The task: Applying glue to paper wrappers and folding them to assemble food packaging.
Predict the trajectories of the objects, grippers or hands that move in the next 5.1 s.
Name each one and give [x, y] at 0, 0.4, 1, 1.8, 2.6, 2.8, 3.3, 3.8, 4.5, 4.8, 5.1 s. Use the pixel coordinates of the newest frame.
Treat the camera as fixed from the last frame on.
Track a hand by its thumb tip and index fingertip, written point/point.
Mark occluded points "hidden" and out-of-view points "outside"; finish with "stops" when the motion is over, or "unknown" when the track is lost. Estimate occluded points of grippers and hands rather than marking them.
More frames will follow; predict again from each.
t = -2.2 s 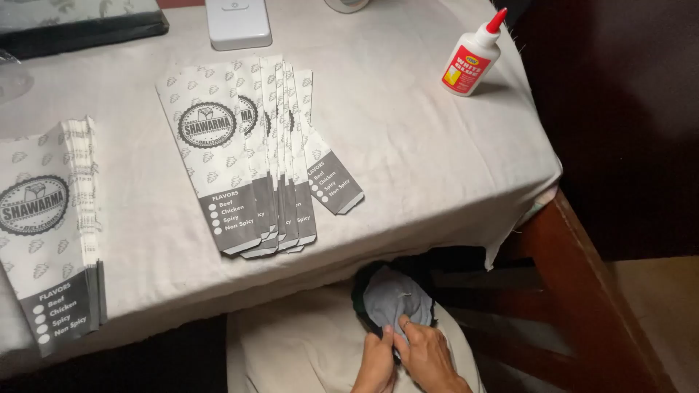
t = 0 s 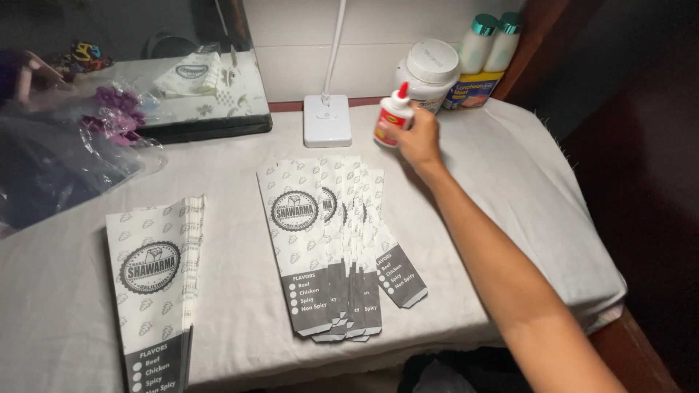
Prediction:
white glue bottle with red cap: [394, 119] [376, 120] stops
shawarma paper wrapper: [381, 242] [381, 242] [381, 242] [454, 219] [440, 227] stops
fanned stack of shawarma wrappers: [344, 246] [344, 246] [344, 246] [309, 250] [300, 255] stops
right hand: [379, 127]/[395, 108] [369, 145]/[379, 120] [421, 267]/[417, 253] [477, 312]/[481, 281] [483, 329]/[486, 311] [472, 330]/[474, 300] [487, 328]/[490, 309] [484, 330]/[489, 289] [489, 328]/[484, 302] [495, 324]/[495, 301] [496, 321]/[496, 305]

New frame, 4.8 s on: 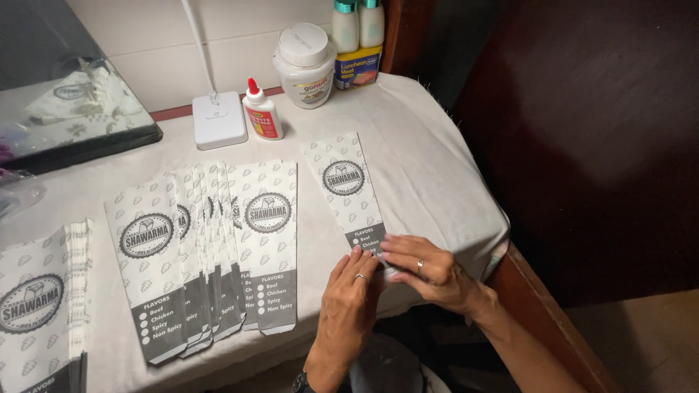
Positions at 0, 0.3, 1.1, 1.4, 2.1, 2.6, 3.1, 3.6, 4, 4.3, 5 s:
shawarma paper wrapper: [349, 201] [350, 201] [350, 200] [349, 204] [351, 203] [350, 203] [351, 206] [351, 205] [359, 202] [356, 195] [441, 168]
shawarma paper wrapper: [270, 240] [270, 240] [270, 240] [270, 240] [270, 240] [270, 240] [270, 240] [270, 240] [270, 240] [269, 236] [284, 231]
left hand: [382, 279]/[377, 258] [381, 277]/[376, 267] [373, 271]/[372, 274] [372, 275]/[373, 278] [367, 279]/[369, 270] [365, 298]/[371, 271] [374, 283]/[374, 274] [371, 285]/[370, 271] [334, 275]/[338, 272] [301, 270]/[284, 258] [310, 258]/[310, 258]
right hand: [389, 279]/[382, 258] [390, 276]/[385, 261] [384, 276]/[382, 264] [387, 272]/[388, 269] [395, 264]/[389, 265] [390, 264]/[379, 255] [390, 265]/[381, 260] [394, 257]/[390, 241] [377, 258]/[394, 224] [389, 240]/[395, 223] [476, 205]/[484, 205]

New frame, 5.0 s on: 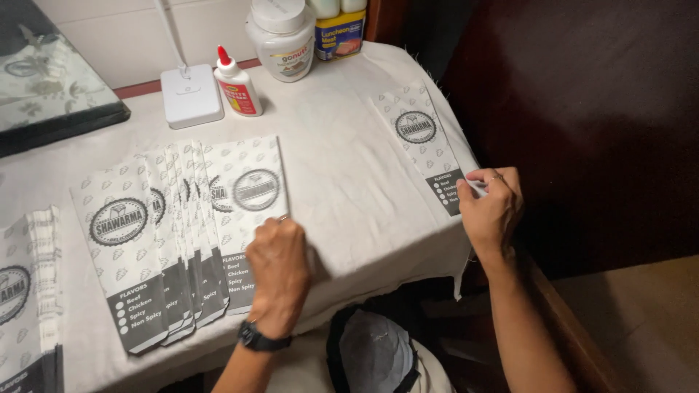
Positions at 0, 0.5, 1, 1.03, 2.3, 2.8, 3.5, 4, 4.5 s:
shawarma paper wrapper: [261, 216] [312, 196] [300, 197] [299, 196] [312, 190] [384, 157] [393, 158] stops
shawarma paper wrapper: [222, 223] [222, 223] [222, 223] [222, 223] [222, 223] [222, 223] [222, 223] [230, 224] [295, 204]
left hand: [290, 243]/[289, 243] [313, 261]/[309, 254] [320, 280]/[318, 275] [321, 280]/[319, 275] [330, 265]/[313, 240] [411, 228]/[396, 207] [403, 233]/[392, 217] [250, 271]/[248, 291] [331, 235]/[329, 240]
right hand: [461, 184]/[468, 183] [348, 267]/[346, 259] [345, 268]/[338, 270] [345, 269]/[339, 269] [375, 240]/[367, 235] [447, 204]/[460, 192] [448, 208]/[461, 192] [400, 225]/[403, 214] [339, 277]/[344, 236]

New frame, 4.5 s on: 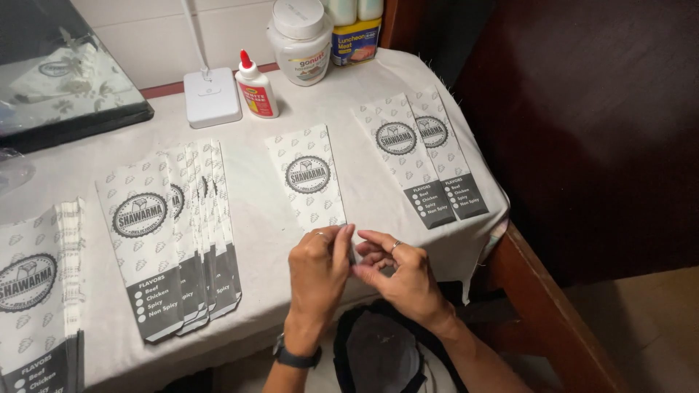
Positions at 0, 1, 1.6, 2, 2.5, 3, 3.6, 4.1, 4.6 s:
shawarma paper wrapper: [313, 201] [313, 200] [314, 200] [317, 199] [325, 191] [366, 176] [377, 174] [372, 174] [378, 177]
left hand: [348, 232]/[345, 237] [331, 273]/[328, 276] [334, 277]/[336, 267] [337, 274]/[338, 272] [359, 257]/[362, 244] [410, 237]/[416, 229] [409, 245]/[412, 236] [405, 244]/[409, 236] [324, 262]/[317, 247]
right hand: [354, 273]/[360, 233] [347, 264]/[354, 268] [365, 260]/[354, 257] [396, 253]/[394, 246] [453, 226]/[452, 220] [439, 221]/[437, 219] [438, 222]/[436, 229] [438, 223]/[434, 231] [434, 223]/[428, 218]

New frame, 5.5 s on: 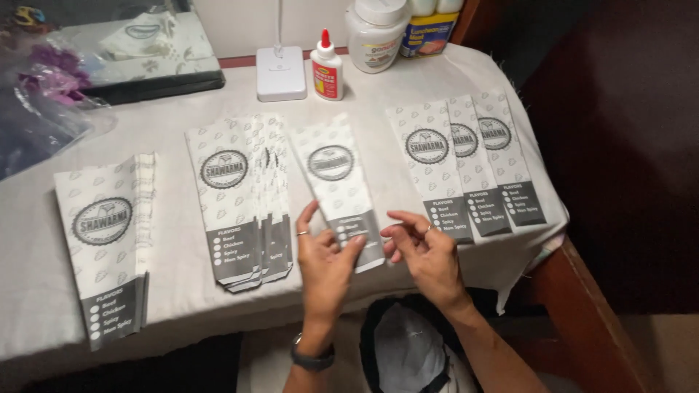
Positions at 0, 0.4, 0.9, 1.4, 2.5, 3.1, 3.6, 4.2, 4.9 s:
shawarma paper wrapper: [337, 190] [389, 177] [393, 179] [392, 180] [395, 181] [393, 178] [399, 178] stops
shawarma paper wrapper: [227, 198] [227, 198] [227, 198] [227, 198] [227, 198] [227, 198] [227, 198] [230, 196] [253, 173]
left hand: [362, 238]/[319, 204] [395, 233]/[389, 223] [407, 257]/[409, 256] [406, 255]/[406, 255] [397, 253]/[405, 247] [399, 246]/[410, 244] [318, 240]/[312, 233] [225, 241]/[213, 242] [225, 236]/[217, 240]
right hand: [393, 234]/[388, 216] [411, 220]/[413, 209] [422, 258]/[426, 250] [422, 248]/[427, 250] [429, 253]/[422, 249] [427, 247]/[426, 242] [433, 250]/[423, 244] [331, 257]/[328, 230] [316, 236]/[309, 220]

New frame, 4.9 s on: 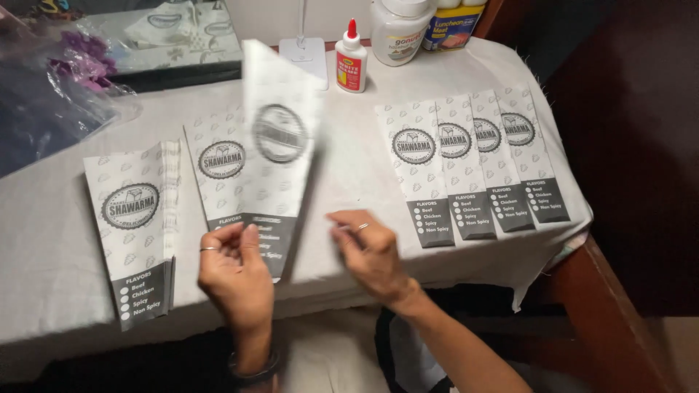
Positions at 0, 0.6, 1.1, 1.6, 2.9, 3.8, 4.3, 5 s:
shawarma paper wrapper: [274, 166] [342, 174] [367, 186] [374, 182] stops
shawarma paper wrapper: [224, 189] [224, 189] [224, 189] [224, 189] [224, 189] [221, 193] [239, 180] [340, 186]
left hand: [246, 227]/[239, 231] [317, 219]/[317, 213] [354, 230]/[348, 209] [387, 233]/[374, 213] [386, 254]/[382, 256] [232, 238]/[197, 238] [215, 235]/[211, 229] [335, 234]/[336, 219]
right hand: [336, 230]/[330, 214] [385, 246]/[388, 250] [436, 332]/[440, 334] [430, 267]/[431, 265] [404, 248]/[409, 251] [405, 249]/[397, 243] [405, 250]/[397, 243] [404, 246]/[392, 249]

